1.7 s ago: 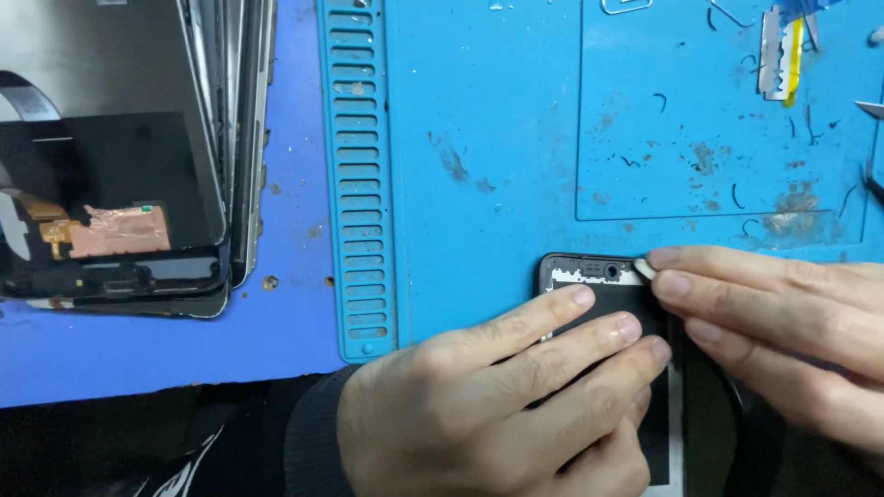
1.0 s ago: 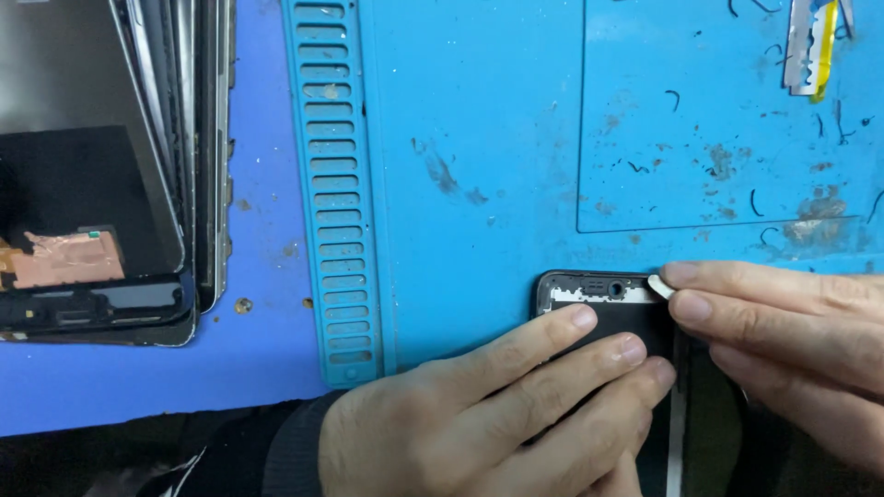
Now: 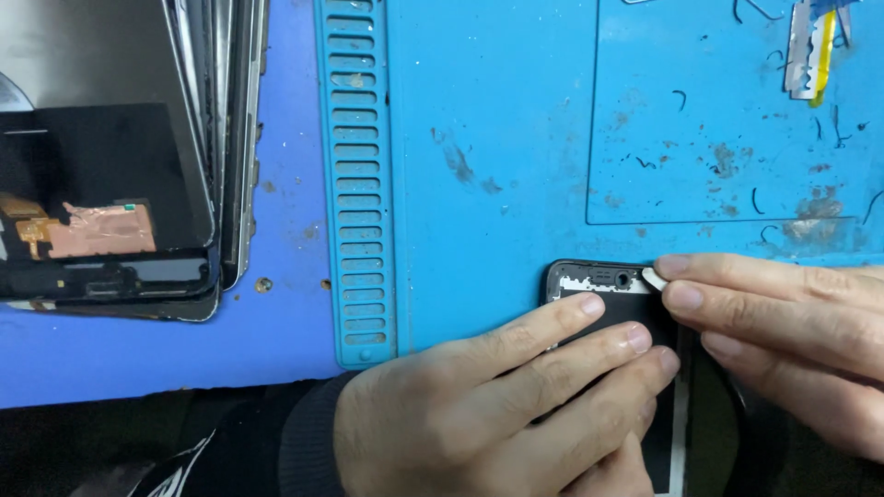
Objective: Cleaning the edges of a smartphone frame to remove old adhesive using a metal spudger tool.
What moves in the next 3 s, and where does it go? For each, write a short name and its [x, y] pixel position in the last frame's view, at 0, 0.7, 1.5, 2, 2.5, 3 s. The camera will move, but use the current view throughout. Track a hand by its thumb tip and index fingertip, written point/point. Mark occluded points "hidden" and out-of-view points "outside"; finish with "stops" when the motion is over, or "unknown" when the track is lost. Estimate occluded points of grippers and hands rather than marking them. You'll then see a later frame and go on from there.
metal spudger tool: [746, 326] [743, 320] [757, 321] [770, 290] [786, 254] [688, 312]
smartphone frame without screen: [616, 407] [617, 408] [618, 408] [616, 421] [596, 436] [596, 426]
left hand: [620, 398]/[653, 382] [623, 402]/[648, 379] [630, 409]/[631, 414] [629, 430]/[622, 430] [615, 446]/[605, 433] [618, 449]/[608, 435]
right hand: [714, 355]/[690, 324] [710, 352]/[699, 333] [731, 352]/[688, 307] [742, 310]/[708, 283] [679, 294]/[669, 268] [669, 265]/[666, 251]

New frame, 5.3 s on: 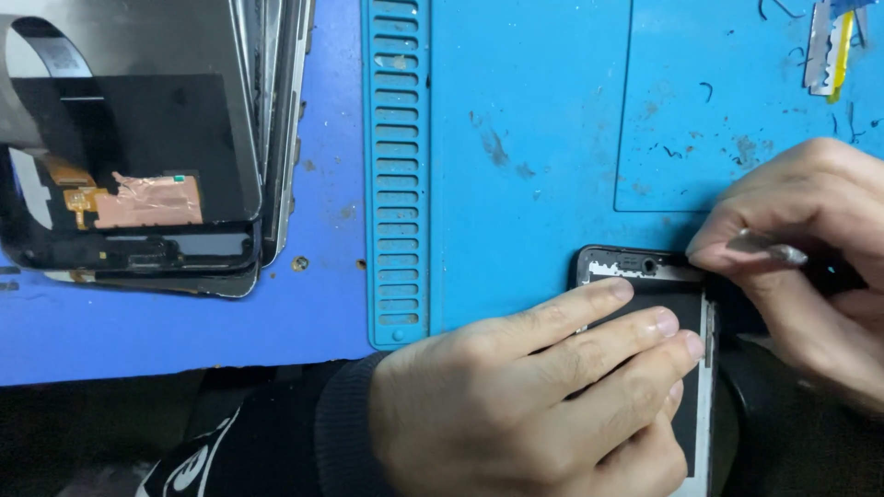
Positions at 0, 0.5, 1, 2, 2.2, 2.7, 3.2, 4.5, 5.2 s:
metal spudger tool: [776, 251] [818, 231] [849, 216] [766, 314] [768, 320] [769, 321] [800, 317] [771, 314] [795, 306]
smartphone frame without screen: [645, 395] [643, 393] [650, 397] [626, 389] [632, 390] [632, 393] [631, 393] [640, 393] [633, 392]
left hand: [661, 405]/[648, 403] [659, 398]/[648, 403] [666, 402]/[657, 408] [636, 386]/[668, 361] [642, 393]/[673, 361] [641, 401]/[672, 369] [645, 406]/[635, 406] [656, 405]/[660, 391] [644, 401]/[649, 391]

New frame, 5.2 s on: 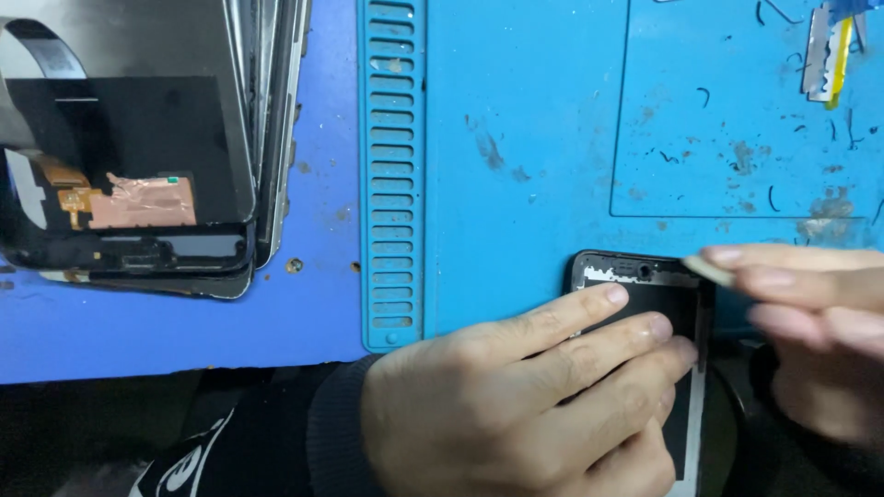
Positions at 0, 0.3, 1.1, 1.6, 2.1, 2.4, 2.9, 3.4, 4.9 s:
metal spudger tool: [798, 312] [779, 315] [707, 326] [726, 304] [808, 325] [848, 312] [817, 272] [713, 312] hidden
smartphone frame without screen: [634, 395] [639, 407] [639, 411] [639, 406] [643, 401] [644, 400] [641, 403] [640, 403] [650, 409]
left hand: [645, 404]/[650, 394] [658, 424]/[643, 412] [652, 417]/[645, 418] [657, 418]/[646, 412] [662, 416]/[641, 410] [666, 422]/[644, 411] [662, 422]/[644, 408] [659, 425]/[643, 412] [670, 417]/[660, 416]
right hand: [817, 346]/[836, 324] [842, 217]/[765, 221] [702, 270]/[673, 261] [687, 252]/[687, 247] [744, 289]/[748, 309] [764, 277]/[768, 318] [708, 284]/[701, 242] [653, 262]/[654, 245] unknown

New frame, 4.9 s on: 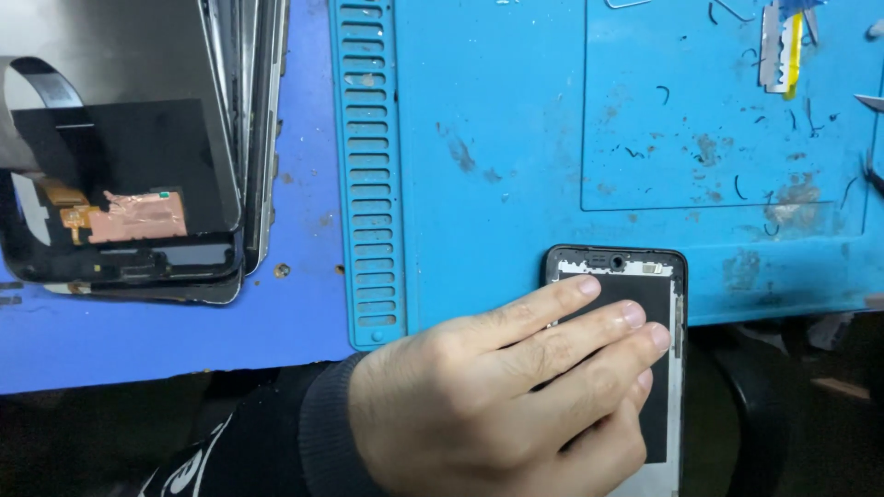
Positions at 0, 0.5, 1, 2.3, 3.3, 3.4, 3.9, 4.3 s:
metal spudger tool: hidden hidden [853, 188] [703, 311] [792, 217] [804, 205] [613, 285] [615, 299]
smartphone frame without screen: [612, 385] [616, 395] [607, 400] [581, 380] [585, 384] [586, 384] [576, 388] [577, 388]
left hand: [631, 391]/[621, 391] [631, 406]/[622, 406] [619, 398]/[615, 389] [593, 392]/[586, 398] [603, 405]/[580, 405] [605, 398]/[582, 398] [595, 409]/[587, 392] [595, 414]/[582, 403]

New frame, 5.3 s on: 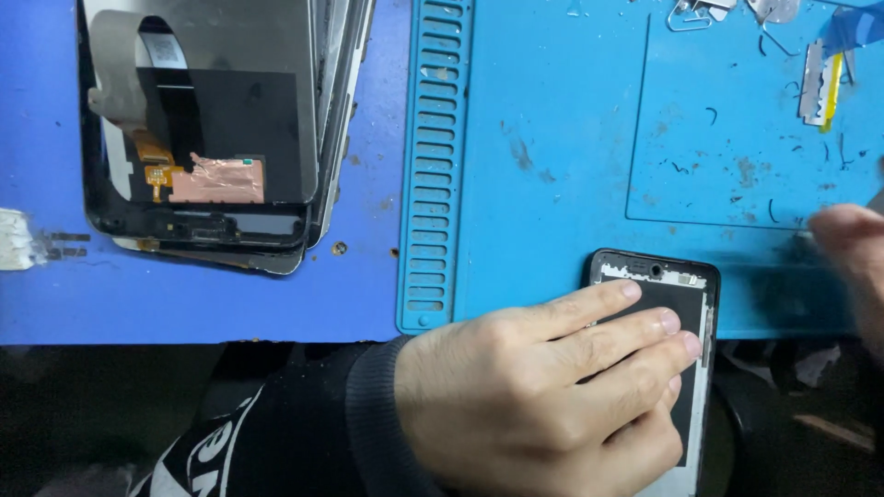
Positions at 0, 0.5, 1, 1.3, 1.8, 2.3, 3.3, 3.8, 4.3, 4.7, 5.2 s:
metal spudger tool: [792, 244] [848, 215] [740, 326] [730, 324] [733, 322] [711, 317] [707, 317] [706, 315] [694, 316] [724, 322] [717, 320]
right hand: [829, 240]/[820, 244] [813, 205]/[773, 193] [752, 330]/[709, 311] [733, 318]/[701, 304] [754, 324]/[692, 302] [699, 343]/[722, 333] [711, 327]/[708, 314] [695, 334]/[705, 324] [679, 349]/[686, 341] [729, 336]/[674, 297] [716, 342]/[718, 334]

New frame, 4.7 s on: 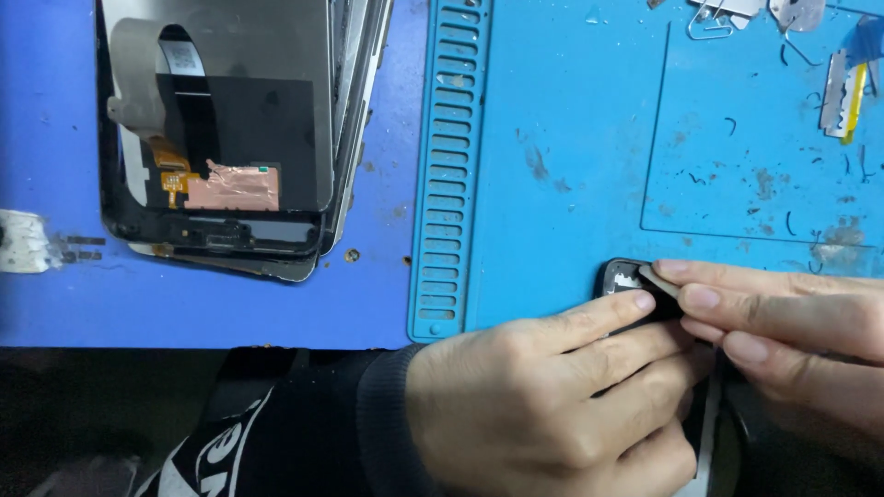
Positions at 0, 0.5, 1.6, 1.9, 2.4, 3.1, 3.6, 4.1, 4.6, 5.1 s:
metal spudger tool: [739, 335] [734, 335] [742, 341] [742, 338] [741, 337] [707, 334] [822, 291] [813, 335] outside outside
smartphone frame without screen: [652, 393] [646, 393] [642, 390] [642, 390] [645, 392] [642, 396] [656, 421] [661, 431] [692, 461] [830, 474]
left hand: [668, 416]/[651, 415] [665, 411]/[651, 412] [655, 398]/[646, 403] [655, 404]/[651, 400] [659, 398]/[650, 403] [656, 414]/[641, 420] [673, 441]/[658, 429] [680, 450]/[673, 432] [709, 473]/[706, 452] outside/[867, 488]
right hand: [744, 350]/[689, 309] [731, 357]/[734, 349] [754, 358]/[684, 313] [754, 349]/[680, 306] [743, 348]/[695, 311] [697, 352]/[673, 316] [777, 298]/[754, 274] [732, 345]/[812, 366] outside/[829, 206] outside

